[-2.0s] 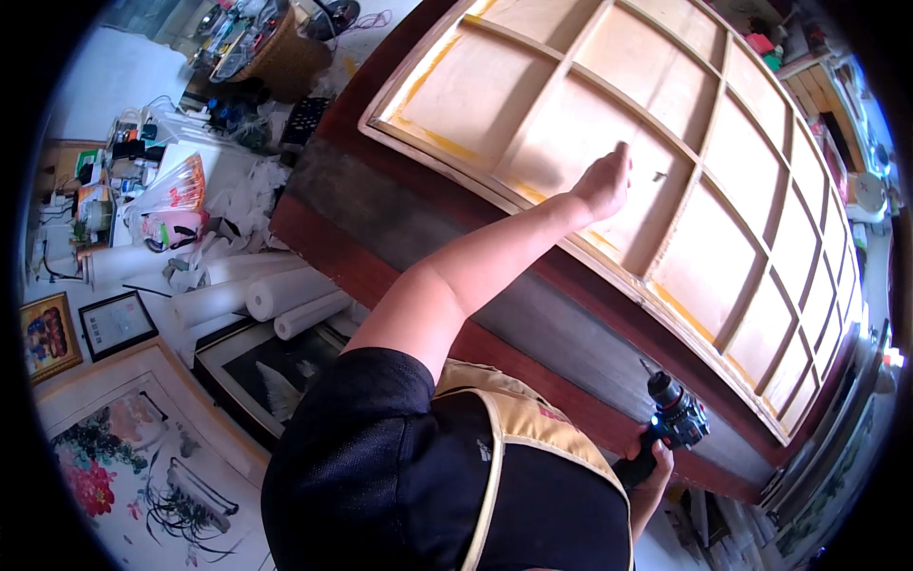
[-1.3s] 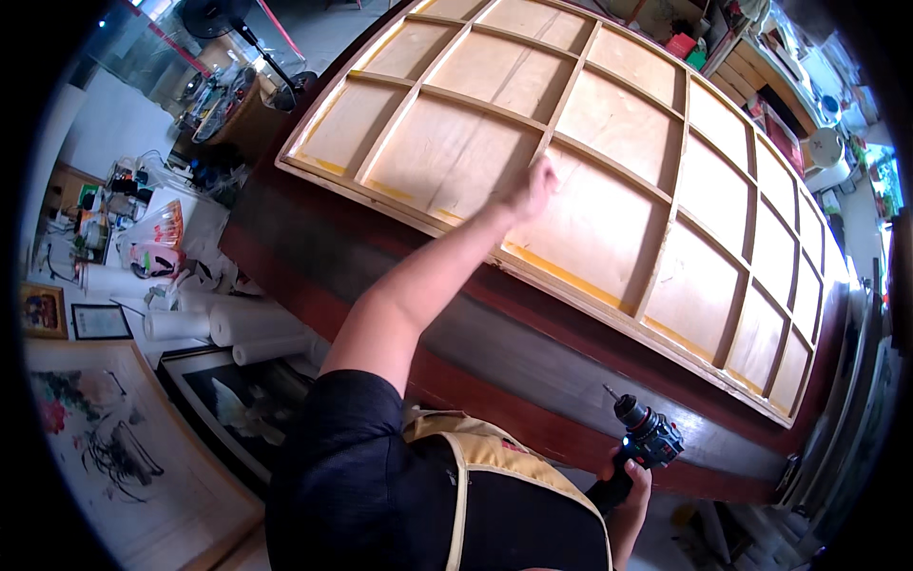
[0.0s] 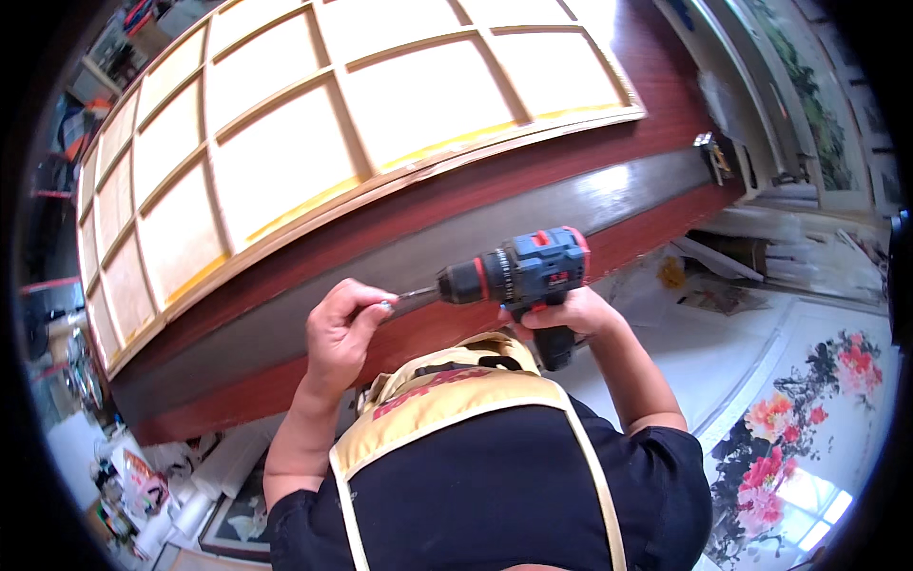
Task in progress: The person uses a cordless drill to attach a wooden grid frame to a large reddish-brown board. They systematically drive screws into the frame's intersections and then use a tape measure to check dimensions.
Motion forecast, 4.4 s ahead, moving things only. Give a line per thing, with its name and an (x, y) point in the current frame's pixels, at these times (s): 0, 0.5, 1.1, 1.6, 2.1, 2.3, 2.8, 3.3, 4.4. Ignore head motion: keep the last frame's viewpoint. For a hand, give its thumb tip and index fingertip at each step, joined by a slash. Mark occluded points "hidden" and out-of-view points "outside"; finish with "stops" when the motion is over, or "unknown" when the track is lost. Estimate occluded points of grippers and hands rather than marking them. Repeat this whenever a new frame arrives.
blue and red cordless drill: (534, 271) (579, 259) (530, 168) (488, 122) (400, 102) (367, 108) (326, 120) (322, 122) (320, 131)
small metal screw: (391, 300) (441, 273) (430, 173) (413, 142) (343, 170) (328, 197) (314, 209) (316, 215) (317, 220)
left hand: (381, 307)/(386, 304) (437, 274)/(441, 269) (328, 144)/(352, 132) (301, 190)/(286, 168) (311, 244)/(303, 223) stops
right hand: (528, 326)/(507, 305) (562, 305)/(556, 269) (540, 213)/(514, 217) (498, 148)/(486, 160) (409, 118)/(416, 139) (378, 121)/(388, 136) (338, 124)/(354, 132) (338, 126)/(351, 130) (337, 137)/(346, 139)

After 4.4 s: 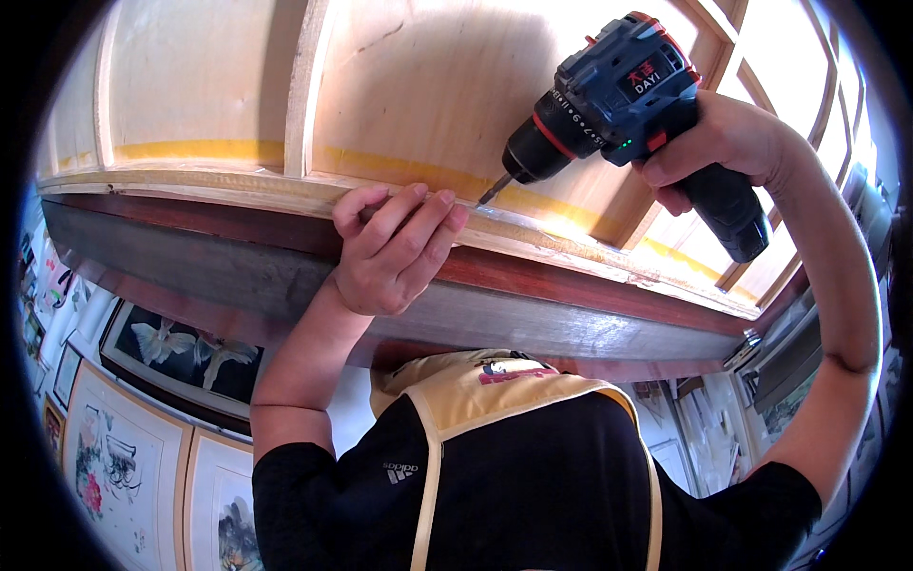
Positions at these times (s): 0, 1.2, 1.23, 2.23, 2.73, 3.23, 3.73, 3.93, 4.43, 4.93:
blue and red cordless drill: (628, 94) (660, 435) (663, 436) (747, 401) (768, 369) (796, 309) (788, 276) (785, 268) (786, 259) (785, 258)
small metal screw: hidden hidden hidden (741, 457) (768, 423) (771, 315) (756, 304) stops
left hand: (442, 240)/(455, 211) (639, 21)/(638, 23) (669, 85)/(672, 86) (725, 420)/(729, 416) (742, 384)/(748, 384) (693, 298)/(711, 285) (691, 296)/(709, 288) (692, 297)/(709, 288) stops
right hand: (653, 181)/(646, 170) (628, 460)/(629, 433) (631, 458)/(632, 433) (730, 407)/(743, 395) (746, 383)/(751, 372) (784, 334)/(774, 318) (784, 301)/(774, 291) (783, 296)/(773, 288) (784, 290)/(775, 283) (784, 288)/(775, 282)

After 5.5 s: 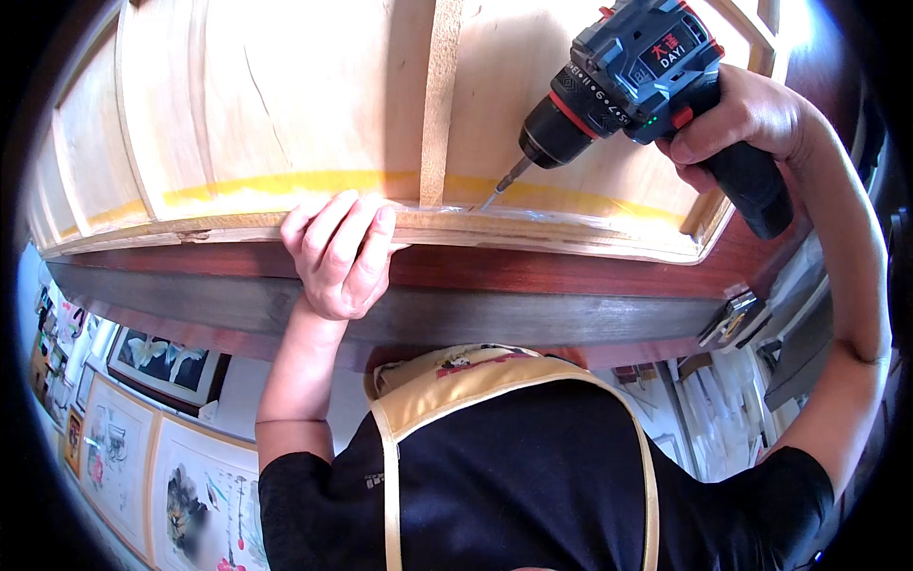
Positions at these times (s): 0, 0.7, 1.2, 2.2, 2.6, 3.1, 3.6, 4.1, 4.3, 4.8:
blue and red cordless drill: (642, 71) (634, 76) (622, 80) (607, 332) (672, 286) (748, 197) (714, 192) stops
right hand: (682, 161)/(660, 143) (671, 164)/(654, 149) (655, 168)/(645, 157) (588, 411)/(601, 393) (650, 356)/(684, 348) (729, 241)/(758, 250) (631, 235)/(671, 209) (648, 247)/(674, 225) (673, 269)/(690, 254) unknown

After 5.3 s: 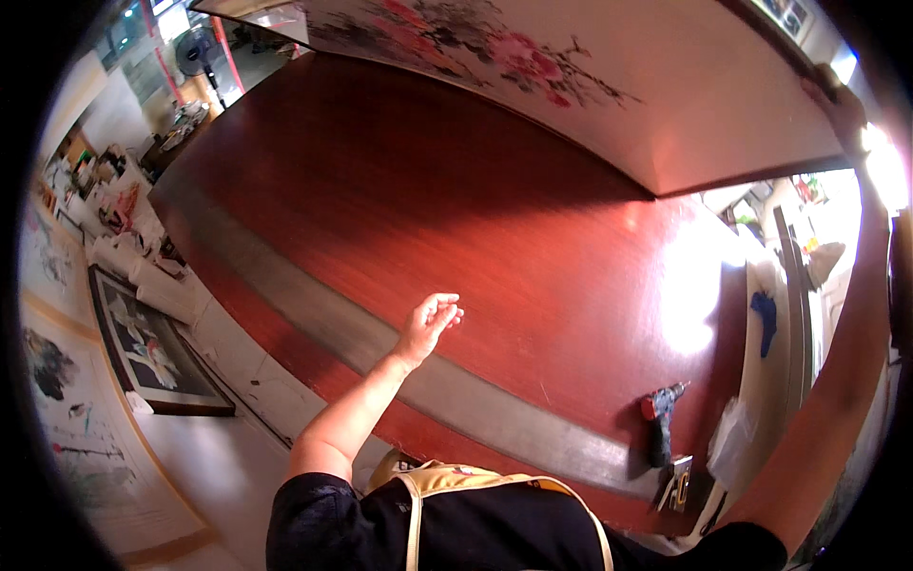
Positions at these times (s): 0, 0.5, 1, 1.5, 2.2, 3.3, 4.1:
large framed painting with wooden grid back: (549, 64) (545, 63) (441, 165) (448, 177) (441, 193) (431, 159) (431, 159)
left hand: (454, 307)/(458, 300) (439, 299)/(448, 297) (367, 264)/(411, 260) (403, 281)/(415, 298) (417, 286)/(415, 303) (549, 431)/(547, 434) (479, 465)/(475, 466)
right hand: (805, 84)/(814, 67) (816, 125)/(823, 101) (624, 383)/(643, 367) (568, 392)/(588, 378) (646, 412)/(674, 401) (511, 539)/(503, 521) (427, 504)/(423, 490)

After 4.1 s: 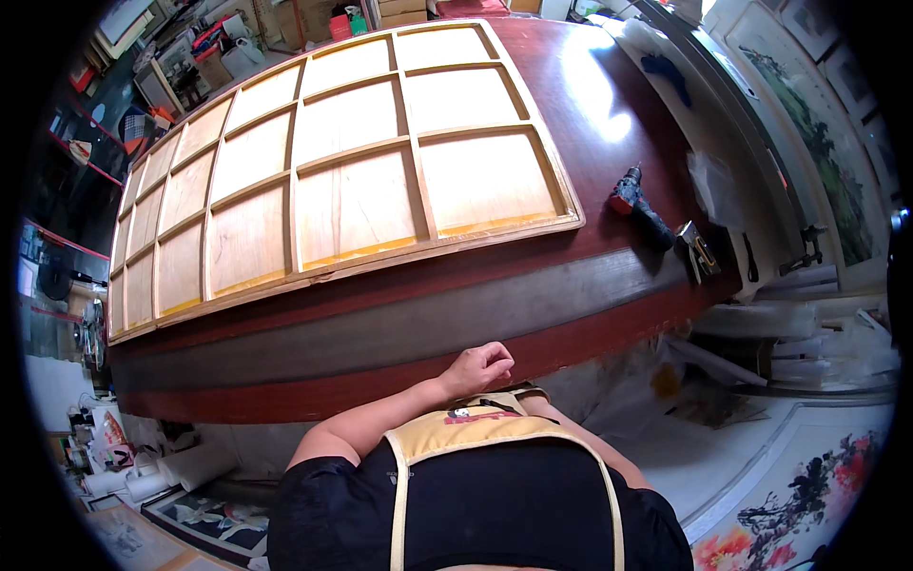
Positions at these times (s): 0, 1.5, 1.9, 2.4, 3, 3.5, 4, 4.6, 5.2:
left hand: (509, 362)/(508, 365) (424, 344)/(382, 333) (425, 343)/(385, 332) (425, 344)/(385, 332) (391, 374)/(346, 371) (288, 464)/(268, 470) (246, 470)/(241, 470) (199, 475)/(200, 477) (167, 461)/(173, 464)
right hand: (503, 423)/(492, 414) (545, 277)/(548, 242) (513, 253)/(517, 207) (509, 253)/(515, 207) (437, 326)/(422, 279) (248, 427)/(244, 419) (105, 501)/(112, 506) unknown

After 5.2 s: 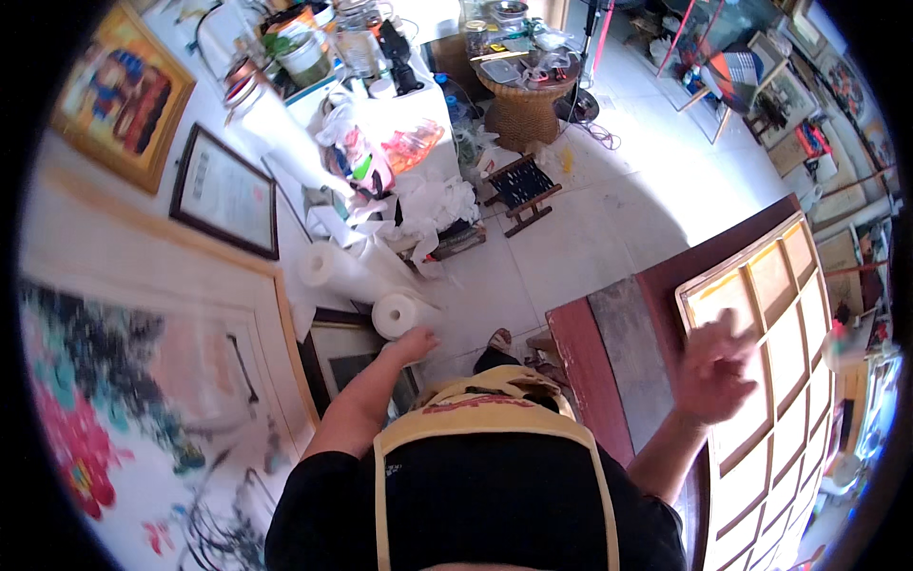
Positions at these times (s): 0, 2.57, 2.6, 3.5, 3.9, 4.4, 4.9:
left hand: (438, 342)/(431, 339) (744, 133)/(740, 133) (751, 138)/(748, 138) (820, 232)/(819, 230) (827, 305)/(824, 305) (823, 321)/(821, 317) (832, 397)/(830, 393)
right hand: (760, 393)/(730, 358) (814, 237)/(818, 253) (813, 243)/(817, 259) (808, 278)/(811, 288) (831, 347)/(832, 356) (812, 433)/(812, 443) (819, 427)/(819, 435)

